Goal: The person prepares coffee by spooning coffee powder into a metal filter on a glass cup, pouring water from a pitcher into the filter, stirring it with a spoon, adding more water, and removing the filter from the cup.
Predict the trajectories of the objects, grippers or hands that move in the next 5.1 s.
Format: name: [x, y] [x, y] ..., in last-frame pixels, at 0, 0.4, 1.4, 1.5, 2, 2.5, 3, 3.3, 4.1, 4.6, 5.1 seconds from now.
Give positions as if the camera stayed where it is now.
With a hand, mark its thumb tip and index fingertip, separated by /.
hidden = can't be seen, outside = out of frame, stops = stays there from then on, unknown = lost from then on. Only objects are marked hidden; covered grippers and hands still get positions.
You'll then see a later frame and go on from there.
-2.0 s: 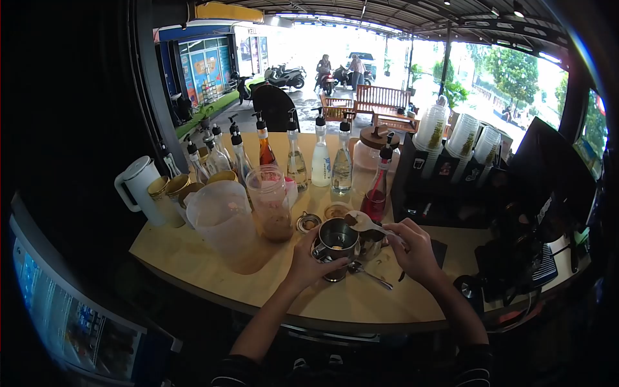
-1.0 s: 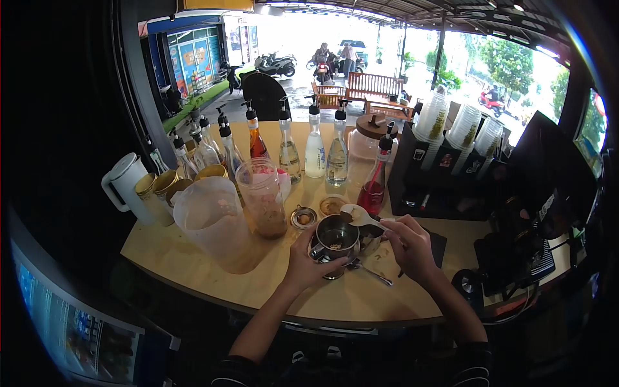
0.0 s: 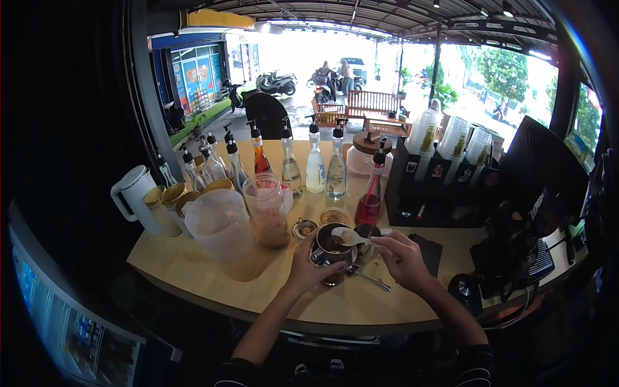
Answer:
white plastic spoon: [354, 238] [307, 199] hidden hidden hidden hidden hidden hidden hidden hidden hidden
small steel pitcher: [366, 246] [366, 246] [366, 246] [366, 246] [376, 238] [375, 210] [365, 210] [363, 209] [363, 208] [363, 204] [357, 203]
left hand: [344, 266]/[327, 230] [316, 267]/[290, 229] [334, 269]/[307, 227] [339, 268]/[313, 226] [346, 264]/[323, 230] stops
right hand: [381, 250]/[374, 238] [338, 206]/[333, 200] [380, 221]/[380, 214] [386, 235]/[387, 233] [389, 226]/[391, 231] [379, 196]/[387, 194] [365, 198]/[376, 193] [363, 197]/[374, 193] [364, 196]/[376, 190] [364, 192]/[375, 186] [359, 190]/[370, 184]

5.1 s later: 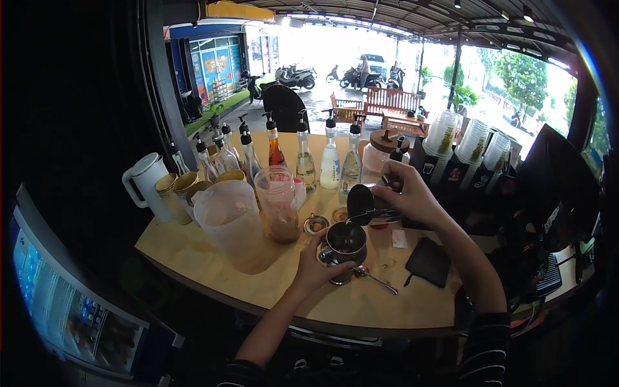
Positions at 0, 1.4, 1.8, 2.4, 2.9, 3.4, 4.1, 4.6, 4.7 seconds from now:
small steel pitcher: [369, 205] [378, 232] [377, 225] [377, 225] [377, 225] [377, 225] hidden hidden hidden
metal spoon: [375, 280] [375, 280] [373, 277] [351, 237] stops
right hand: [373, 189]/[384, 184] [390, 226]/[394, 227] [378, 285]/[382, 282] [368, 245]/[362, 237] [367, 243]/[364, 236] [365, 246]/[362, 239] [359, 244]/[352, 236] [358, 243]/[353, 236] [364, 246]/[359, 241]

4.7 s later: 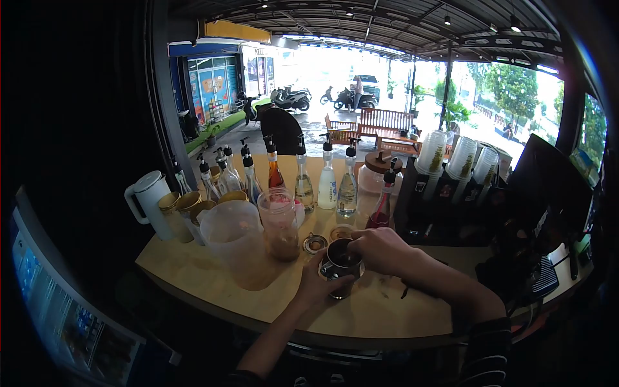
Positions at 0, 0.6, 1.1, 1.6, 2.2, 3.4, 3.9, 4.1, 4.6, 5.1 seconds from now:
metal spoon: [348, 253] [347, 249] [348, 251] [348, 250] [348, 256] [347, 257] [352, 253] [353, 253] [354, 255] [362, 251]
left hand: [351, 278]/[337, 249] [354, 279]/[338, 249] [352, 278]/[337, 249] [353, 278]/[336, 247] [356, 271]/[336, 237] [347, 271]/[339, 230] [346, 270]/[337, 228] [345, 271]/[339, 229] [348, 273]/[340, 231] [353, 267]/[329, 233]

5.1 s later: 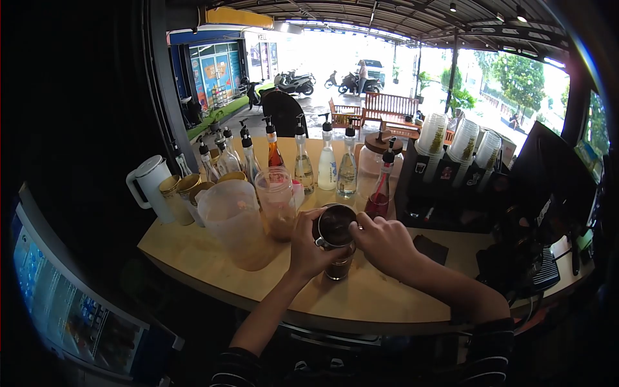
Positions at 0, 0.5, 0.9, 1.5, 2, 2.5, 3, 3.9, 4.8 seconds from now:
metal spoon: [354, 227] [348, 230] [347, 220] [344, 226] [346, 224] [349, 215] [345, 217] [343, 227] [354, 226]

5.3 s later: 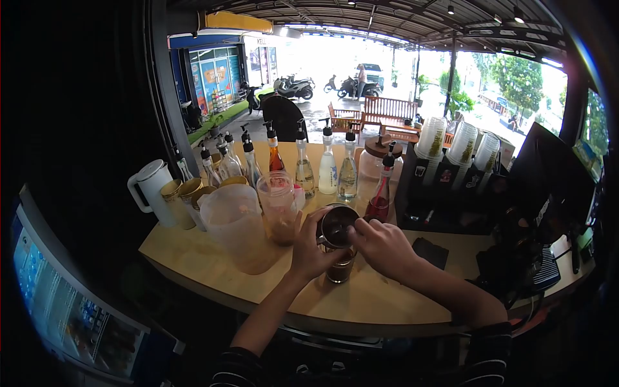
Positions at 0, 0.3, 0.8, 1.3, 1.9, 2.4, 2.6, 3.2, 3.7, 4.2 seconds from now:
small steel pitcher: [371, 221] [371, 221] [371, 221] [371, 221] [371, 221] [371, 221] [371, 221] [384, 223] [385, 190] [366, 187]
metal spoon: [347, 230] [346, 230] [348, 226] [354, 227] [381, 214] [373, 272] stops
left hand: [349, 248]/[328, 209] [350, 248]/[323, 208] [349, 250]/[326, 209] [343, 251]/[335, 210] [342, 249]/[329, 207] [344, 256]/[332, 217] [345, 254]/[332, 215] [345, 253]/[331, 215] [350, 251]/[332, 216] [356, 253]/[337, 219]
right hand: [360, 246]/[352, 232] [359, 244]/[353, 231] [360, 237]/[350, 224] [366, 235]/[361, 227] [396, 222]/[391, 217] [383, 281]/[380, 275] [385, 261]/[384, 252] [393, 219]/[395, 224] [396, 195]/[406, 191] [375, 191]/[387, 185]

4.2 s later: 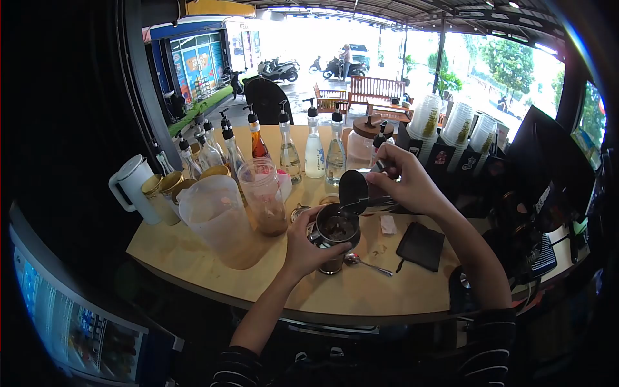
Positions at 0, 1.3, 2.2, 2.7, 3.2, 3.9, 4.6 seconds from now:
metal coffee filter: [336, 227] [335, 227] [335, 220] [334, 221] [338, 222] [328, 217] [324, 215]
small steel pitcher: [364, 193] [371, 181] [373, 185] [380, 180] [369, 181] [374, 188] [380, 184]
left hand: [348, 246]/[325, 208] [346, 246]/[326, 207] [343, 240]/[327, 200] [342, 242]/[324, 199] [346, 243]/[330, 201] [338, 237]/[318, 195] [334, 234]/[314, 194]
right hand: [367, 178]/[380, 171] [373, 165]/[385, 157] [369, 167]/[383, 157] [376, 163]/[388, 156] [363, 165]/[378, 155] [374, 170]/[384, 162] [387, 159]/[395, 161]

